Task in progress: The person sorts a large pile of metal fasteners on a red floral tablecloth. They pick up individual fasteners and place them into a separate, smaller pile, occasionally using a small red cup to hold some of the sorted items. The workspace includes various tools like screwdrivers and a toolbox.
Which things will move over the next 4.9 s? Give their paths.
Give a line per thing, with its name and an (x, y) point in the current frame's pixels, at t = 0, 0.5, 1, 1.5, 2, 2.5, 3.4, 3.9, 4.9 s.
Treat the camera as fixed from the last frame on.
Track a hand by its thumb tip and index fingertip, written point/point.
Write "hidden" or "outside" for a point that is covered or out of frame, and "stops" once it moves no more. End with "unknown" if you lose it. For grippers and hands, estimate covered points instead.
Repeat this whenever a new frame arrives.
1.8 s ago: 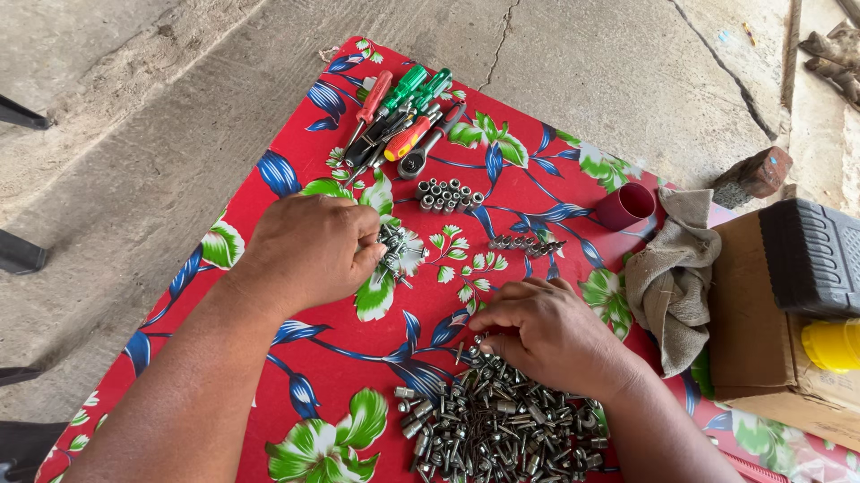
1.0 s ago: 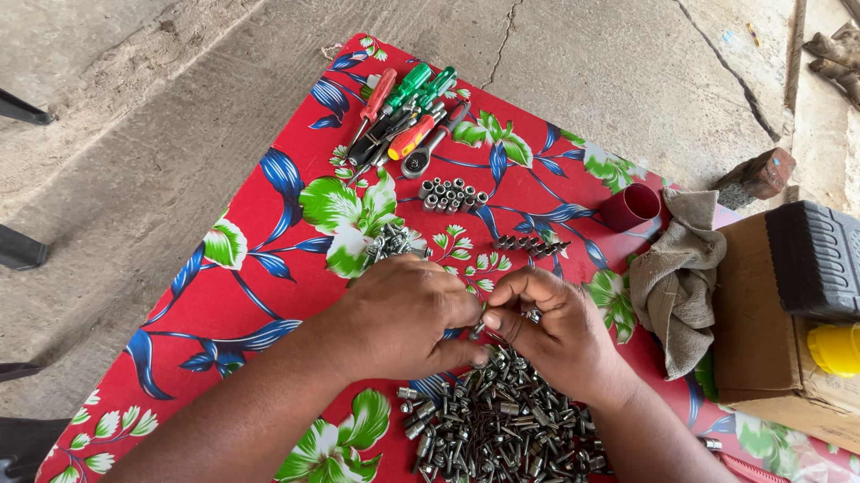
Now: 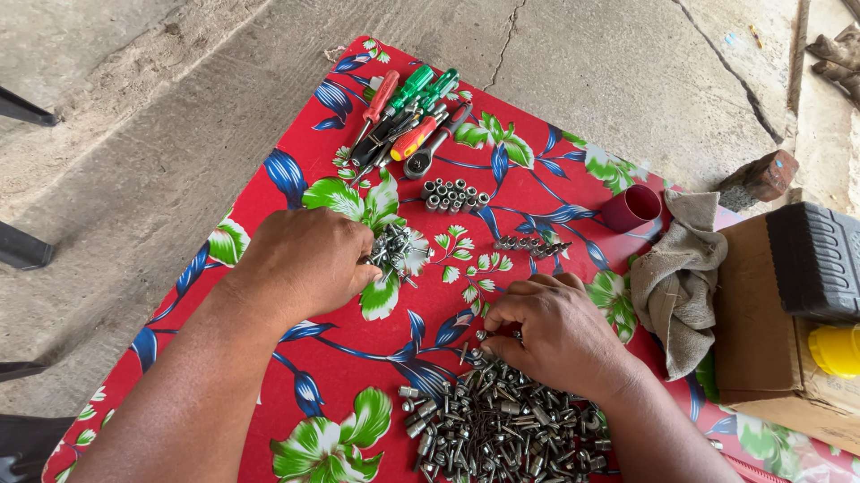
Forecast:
small silver bolt: (481, 335) (478, 332) (467, 328) (346, 213) (342, 223) hidden hidden hidden hidden
small chrome socket bit: hidden hidden hidden (532, 311) (538, 307) (544, 336) hidden hidden hidden
left hand: (377, 277)/(355, 261) (380, 288)/(351, 261) (470, 348)/(472, 314) (359, 228)/(349, 213) (361, 239)/(345, 229) (363, 204)/(348, 210) (359, 181)/(341, 193) (358, 169)/(343, 184) (446, 239)/(420, 245)
right hand: (490, 351)/(493, 327) (490, 342)/(489, 326) (475, 343)/(487, 332) (483, 315)/(483, 299) (490, 310)/(492, 296) (514, 345)/(511, 334) outside/(412, 456) (470, 422)/(474, 407) (465, 403)/(474, 396)

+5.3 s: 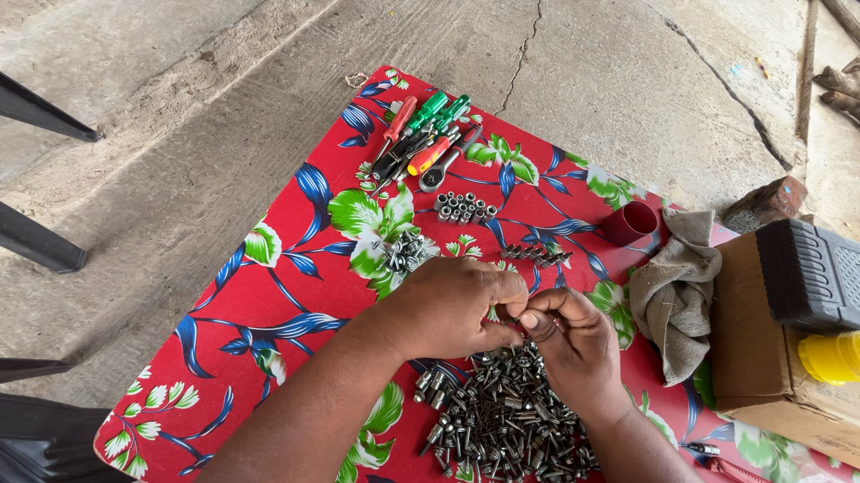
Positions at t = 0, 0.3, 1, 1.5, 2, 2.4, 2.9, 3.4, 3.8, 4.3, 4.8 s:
small chrome socket bit: hidden hidden hidden hidden hidden hidden hidden (522, 342) (534, 328) stops
small metal fastener: hidden hidden hidden hidden hidden hidden hidden hidden (468, 327) (429, 299) (391, 271)
left hand: (520, 340)/(507, 311) (416, 233)/(403, 221) (389, 226)/(378, 226) (391, 207)/(380, 206) (396, 205)/(382, 204) (406, 207)/(389, 206) (440, 209)/(419, 210) (484, 355)/(491, 332) (445, 354)/(459, 335) (471, 371)/(465, 354) (467, 342)/(462, 333)
right hand: (525, 316)/(523, 316) (524, 311)/(523, 301) (451, 393)/(444, 381) (440, 421)/(413, 393) (441, 410)/(452, 389) (448, 402)/(459, 387) (463, 384)/(466, 379) (495, 343)/(509, 335) (500, 324)/(509, 315) stops

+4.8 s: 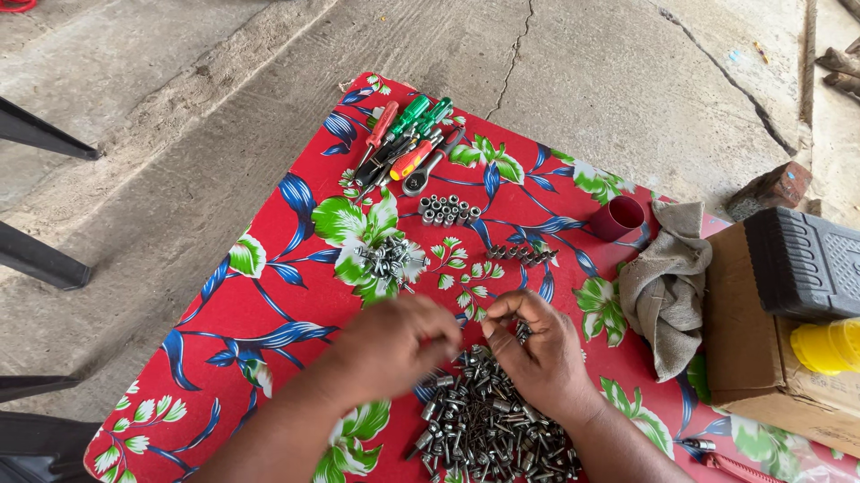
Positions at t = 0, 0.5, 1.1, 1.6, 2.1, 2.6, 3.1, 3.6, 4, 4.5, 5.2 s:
small metal fastener: (377, 278) (340, 252) (354, 251) hidden hidden hidden hidden hidden hidden hidden hidden
thin silver screw: hidden hidden hidden hidden hidden hidden hidden hidden hidden (503, 314) (362, 249)
left hand: (453, 348)/(449, 339) (358, 251)/(352, 241) (364, 254)/(355, 236) (329, 234)/(329, 220) (449, 260)/(458, 253) (473, 256)/(472, 260) (501, 258)/(501, 252) (464, 284)/(459, 265) (439, 262)/(427, 255) (506, 355)/(484, 311) (385, 244)/(376, 243)
right hand: (490, 327)/(496, 315) (501, 309)/(507, 301) (533, 284)/(532, 275) (538, 284)/(537, 274) (553, 280)/(555, 270) (552, 277)/(557, 268) (550, 279)/(555, 270) (527, 302)/(534, 294) (515, 323)/(520, 318) (509, 310)/(509, 310) (529, 296)/(523, 286)

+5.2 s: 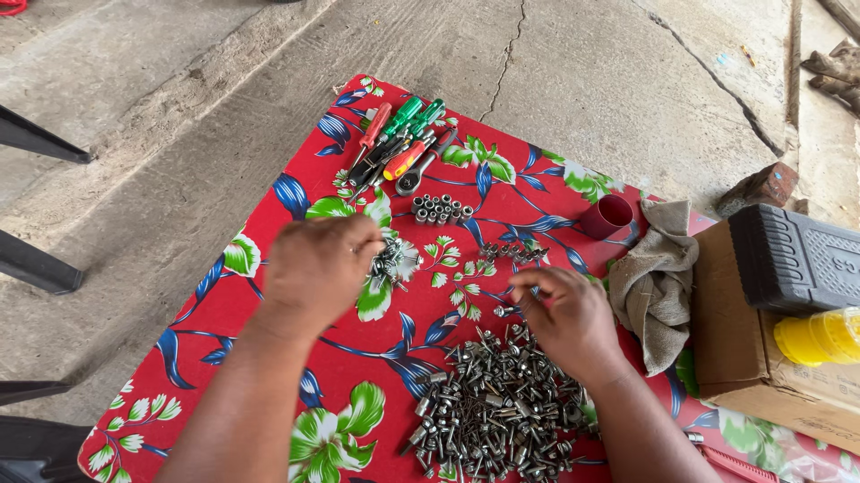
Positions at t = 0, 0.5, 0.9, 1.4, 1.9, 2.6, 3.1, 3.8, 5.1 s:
short silver bolt: (504, 310) (504, 310) (504, 310) (506, 309) (491, 315) (353, 246) hidden hidden hidden
left hand: (381, 243)/(371, 242) (357, 252)/(344, 249) (363, 254)/(349, 248) (374, 242)/(361, 240) (487, 337)/(482, 311) (347, 229)/(339, 231) (352, 240)/(350, 244) (482, 328)/(475, 307) (346, 241)/(336, 246)
right hand: (522, 294)/(516, 284) (513, 317)/(530, 304) (526, 306)/(529, 308) (525, 317)/(525, 302) (502, 321)/(507, 314) (493, 326)/(499, 306) (496, 319)/(501, 311) (493, 319)/(494, 309) (507, 326)/(496, 312)

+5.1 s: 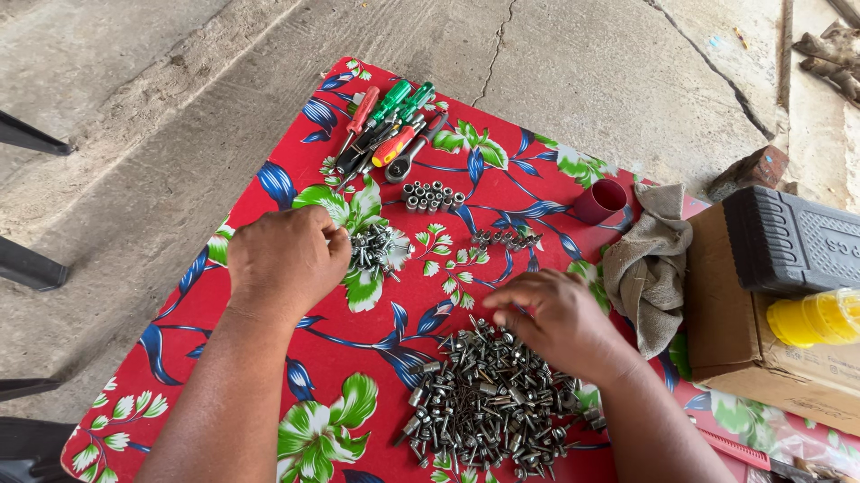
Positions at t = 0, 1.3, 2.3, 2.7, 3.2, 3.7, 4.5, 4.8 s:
round-headed silver bolt: hidden (482, 312) (349, 222) (359, 242) (353, 217) (350, 219) hidden hidden
left hand: (334, 232)/(325, 238) (481, 324)/(468, 304) (366, 221)/(355, 224) (370, 248)/(358, 238) (362, 225)/(353, 215) (354, 225)/(349, 219) (345, 216)/(342, 227) (338, 200)/(340, 203)
right hand: (500, 315)/(490, 301) (493, 309)/(501, 307) (494, 295)/(497, 295) (489, 298)/(493, 297) (488, 299)/(491, 300) (487, 299)/(491, 300) (497, 290)/(498, 290) (506, 287)/(505, 283)

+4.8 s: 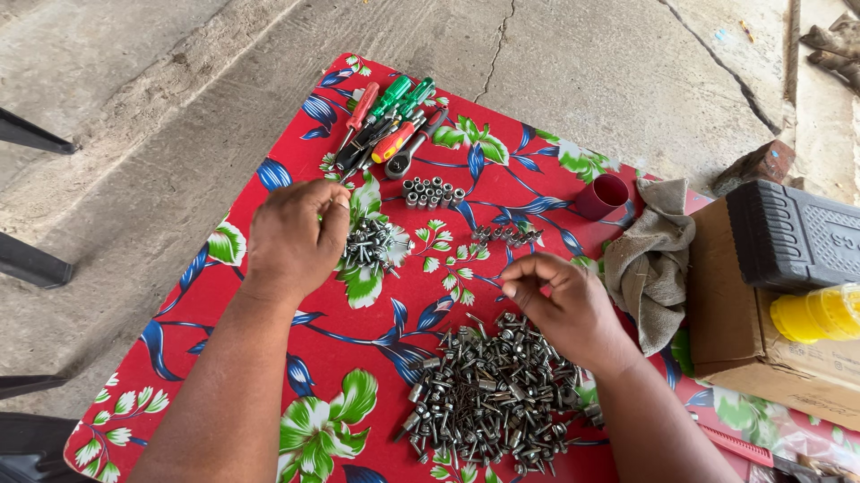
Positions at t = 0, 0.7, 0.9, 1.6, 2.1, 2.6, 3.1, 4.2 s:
small silver bolt: hidden (491, 304) (488, 308) (340, 230) (343, 236) (353, 235) hidden hidden
left hand: (341, 198)/(343, 201) (467, 313)/(455, 284) (485, 326)/(468, 302) (362, 232)/(346, 222) (368, 239)/(343, 240) (380, 227)/(360, 229) (441, 301)/(432, 271) (366, 215)/(359, 217)
right hand: (509, 286)/(508, 281) (500, 291)/(501, 293) (500, 297)/(500, 295) (498, 293)/(495, 292) (498, 287)/(500, 286) (475, 335)/(463, 316) (477, 309)/(477, 299) (482, 304)/(476, 288)

